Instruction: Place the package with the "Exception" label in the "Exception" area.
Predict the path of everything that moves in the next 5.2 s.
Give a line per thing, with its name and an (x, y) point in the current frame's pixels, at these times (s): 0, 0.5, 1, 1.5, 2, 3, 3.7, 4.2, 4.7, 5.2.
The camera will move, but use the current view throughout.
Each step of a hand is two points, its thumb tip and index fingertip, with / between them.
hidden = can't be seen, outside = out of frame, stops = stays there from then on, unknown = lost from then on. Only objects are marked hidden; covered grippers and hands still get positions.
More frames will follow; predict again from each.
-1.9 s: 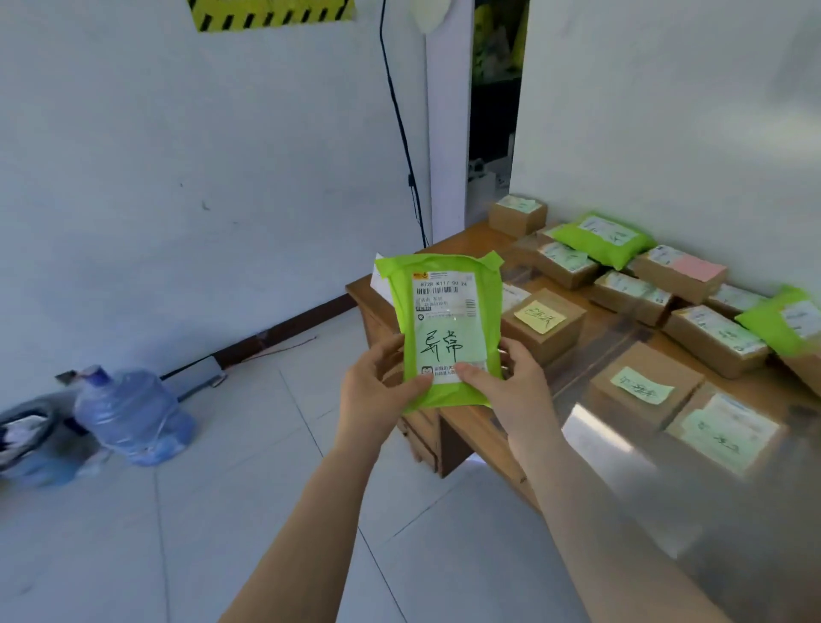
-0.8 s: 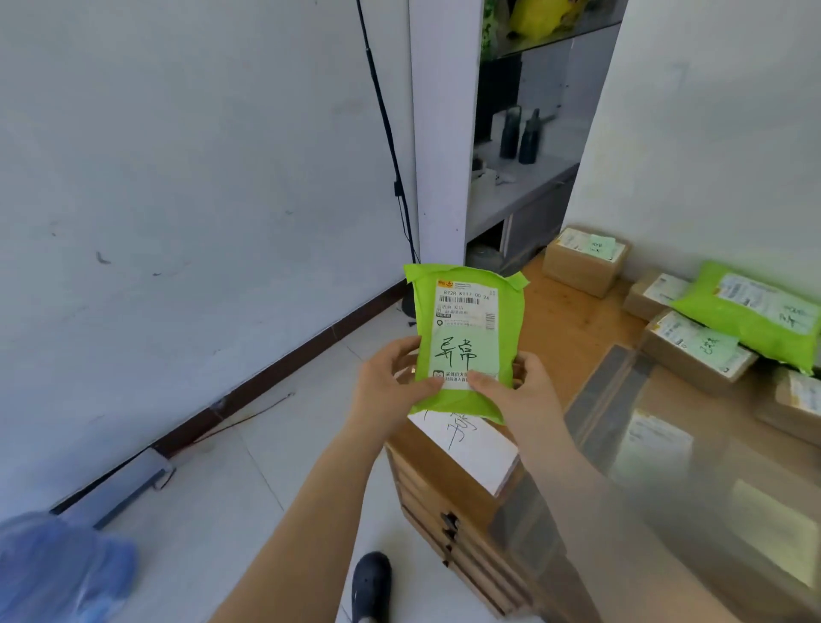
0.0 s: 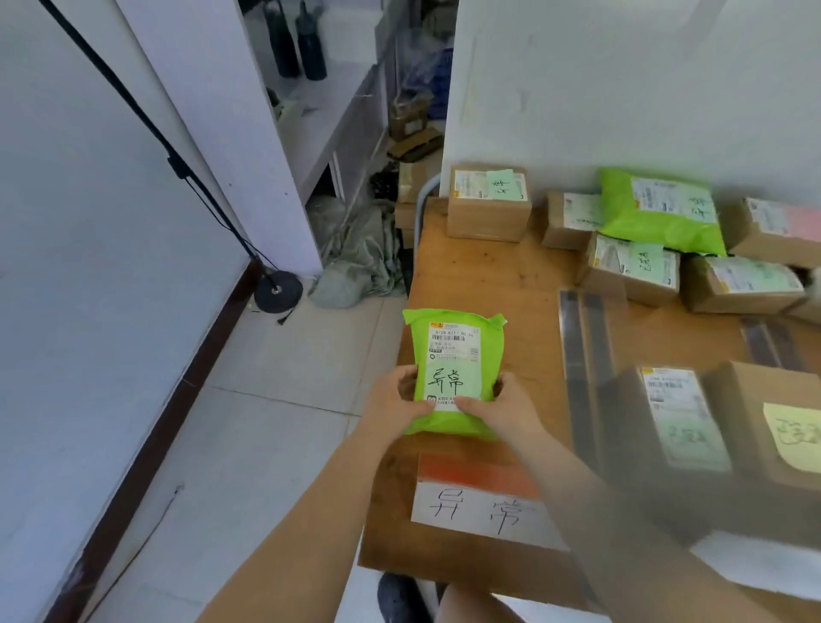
cardboard box with green 异常 note: (489, 202) (489, 202) (486, 196) (488, 175) (505, 206) (544, 390) (540, 386) (522, 366) stops
left hand: (434, 408)/(421, 370) (445, 268)/(427, 250) (475, 196)/(453, 189) (463, 182)/(451, 161) (456, 203)/(443, 181) (514, 347)/(479, 314) (540, 369)/(518, 338) (581, 335)/(570, 291) (819, 316)/(805, 259) (785, 281)/(769, 237)
right hand: (453, 403)/(481, 382) (497, 260)/(528, 249) (506, 191)/(521, 192) (507, 182)/(542, 168) (546, 228)/(594, 193) (570, 423)/(576, 404) (563, 400)/(576, 397) (615, 363)/(629, 330) outside outside

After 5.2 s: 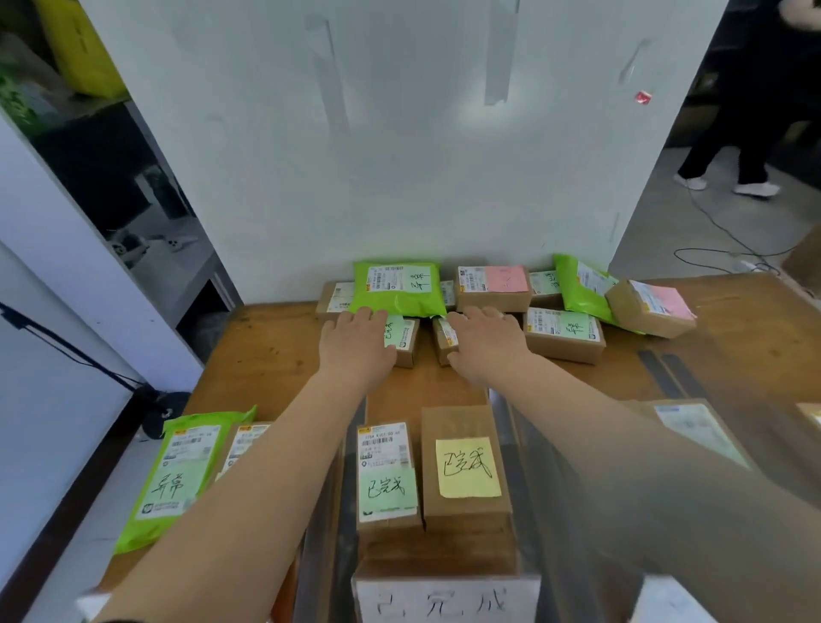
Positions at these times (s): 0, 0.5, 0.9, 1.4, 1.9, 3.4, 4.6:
flat cardboard box with pink note: (493, 288) (493, 288) (493, 287) (508, 266) (656, 320) outside outside
left hand: (389, 338)/(382, 306) (445, 298)/(439, 280) (477, 293)/(465, 279) (480, 272)/(469, 245) (634, 311)/(587, 288) outside (693, 297)/(668, 284)
right hand: (455, 347)/(451, 316) (485, 291)/(494, 279) (494, 286)/(518, 271) (521, 266)/(550, 253) (712, 356)/(719, 334) outside (722, 306)/(707, 285)

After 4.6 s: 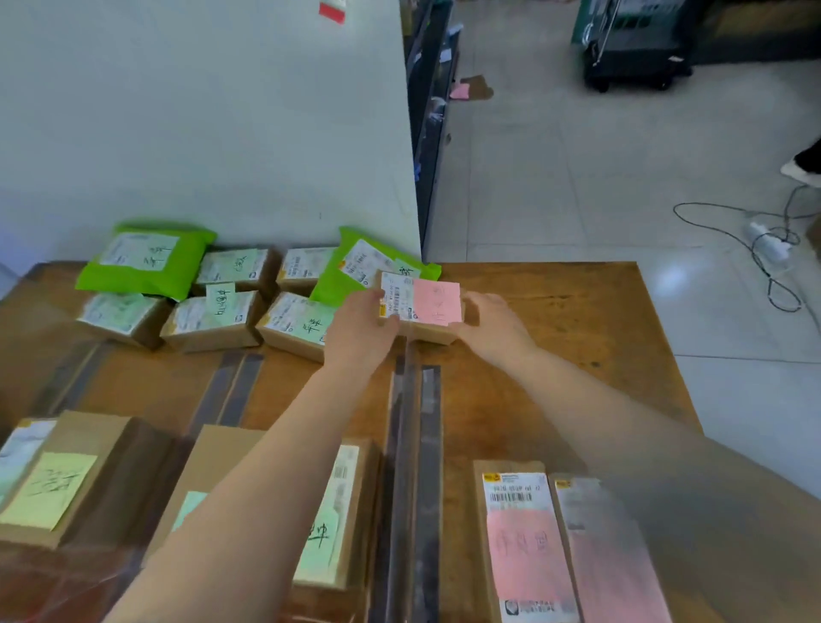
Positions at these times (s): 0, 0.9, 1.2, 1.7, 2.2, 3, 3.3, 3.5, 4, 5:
small cardboard box with pink note: (419, 306) (454, 259) (536, 326) (669, 489) (666, 508) (673, 531) (673, 531) (673, 531) hidden hidden
green mailer bag with 已完成 note: (363, 267) (363, 267) (363, 267) (363, 267) (363, 267) (363, 267) (363, 267) (378, 279) (390, 284) (143, 509)
left hand: (391, 310)/(381, 287) (415, 268)/(397, 251) (506, 341)/(489, 322) (684, 465)/(647, 432) (722, 564)/(709, 521) (433, 414)/(415, 378) (338, 341)/(319, 306) (336, 308)/(320, 284) (350, 292)/(333, 275) outside
right hand: (448, 321)/(458, 288) (481, 272)/(514, 246) (595, 374)/(652, 314) (766, 586)/(742, 484) (734, 555)/(735, 506) (529, 414)/(528, 354) (422, 316)/(428, 282) (404, 287)/(412, 264) (394, 303)/(420, 264) (148, 589)/(149, 574)

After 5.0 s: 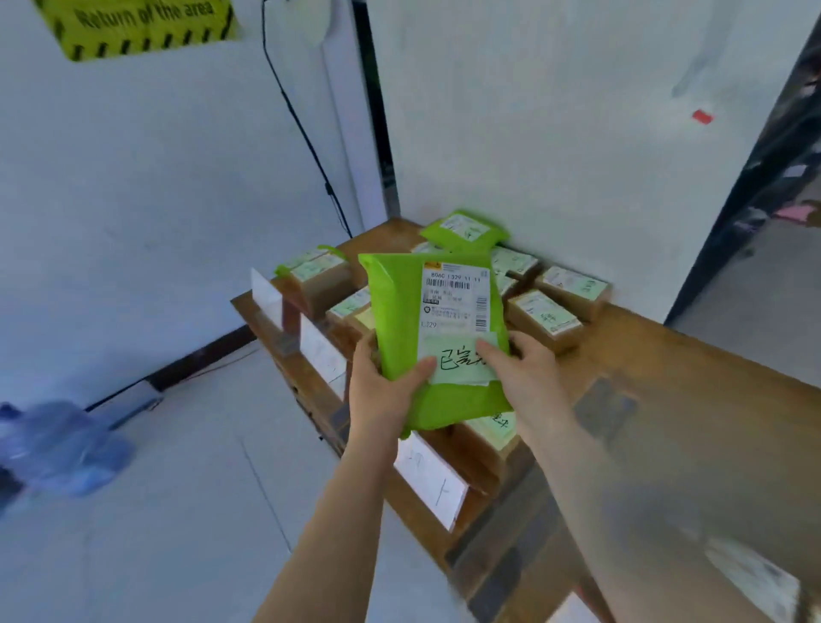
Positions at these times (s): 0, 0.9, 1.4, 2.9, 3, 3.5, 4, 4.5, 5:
green mailer bag with 已完成 note: (439, 338) (210, 336) (276, 269) (429, 299) (429, 301) (429, 304) (424, 313) (415, 314) (423, 302)
left hand: (435, 357)/(392, 332) (167, 351)/(160, 330) (247, 266)/(241, 248) (409, 294)/(419, 287) (408, 296)/(418, 289) (406, 301)/(417, 294) (397, 310)/(399, 310) (396, 305)/(402, 302) (422, 263)/(429, 256)
right hand: (473, 342)/(476, 337) (197, 347)/(225, 311) (273, 272)/(292, 251) (428, 307)/(445, 302) (428, 310)/(445, 307) (428, 314)/(447, 312) (423, 328)/(440, 330) (418, 318)/(450, 306) (438, 275)/(462, 267)

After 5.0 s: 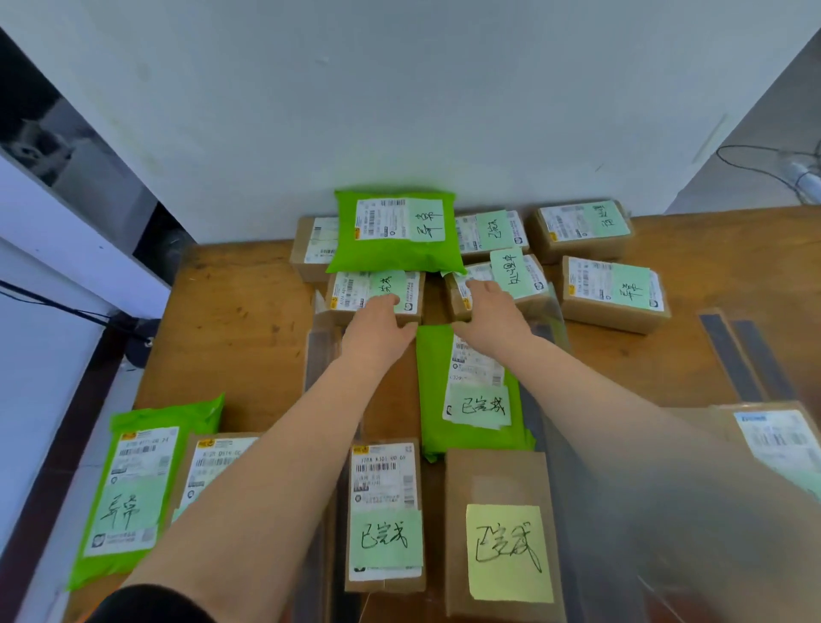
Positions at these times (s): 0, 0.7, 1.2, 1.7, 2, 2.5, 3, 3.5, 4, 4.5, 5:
large green mailer bag with 异常 note: (396, 230) (397, 224) (371, 219) (250, 399) (180, 571) outside (91, 406) (185, 331) (186, 344) stops
left hand: (413, 318)/(395, 293) (370, 235)/(355, 232) (311, 238)/(254, 238) (288, 456)/(211, 394) (206, 615)/(114, 549) outside (55, 425)/(54, 382) (161, 341)/(161, 316) (167, 361)/(167, 341) (151, 318)/(140, 272) (279, 416)/(263, 358)
right hand: (454, 320)/(468, 281) (415, 211)/(442, 194) (411, 225)/(461, 194) (351, 410)/(406, 372) (254, 582)/(308, 474) outside/(200, 542) (119, 422)/(203, 361) (199, 341)/(254, 316) (190, 364)/(237, 336) (197, 338)/(229, 283) (394, 444)/(420, 361)

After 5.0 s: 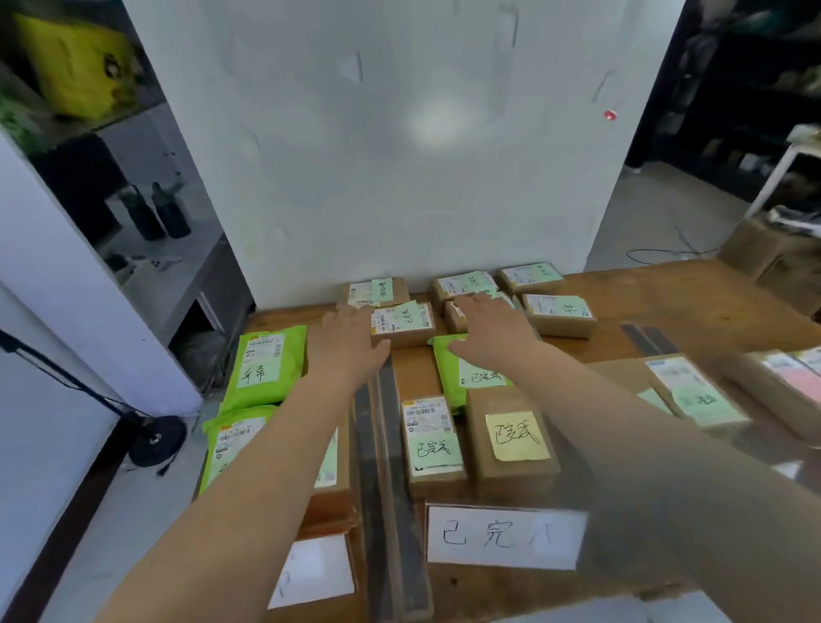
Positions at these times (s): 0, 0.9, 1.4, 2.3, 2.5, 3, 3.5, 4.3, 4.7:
taped cardboard box with green 待处理 note: (373, 294) (373, 294) (375, 293) (369, 248) (449, 293) (561, 457) (658, 546) (745, 452) (741, 391)
cardboard box with green 已完成 note: (403, 322) (398, 321) (395, 330) (470, 252) (502, 263) (608, 412) (750, 524) outside outside
left hand: (384, 335)/(369, 312) (365, 300)/(350, 290) (362, 302)/(347, 304) (335, 243)/(319, 253) (407, 272)/(395, 262) (512, 406)/(507, 393) (599, 481)/(585, 461) (696, 387)/(667, 369) (694, 337)/(674, 326)
right hand: (449, 338)/(456, 301) (411, 330)/(417, 293) (410, 342)/(412, 297) (469, 282)/(499, 243) (508, 297)/(535, 260) (670, 425)/(669, 409) outside/(819, 536) outside outside

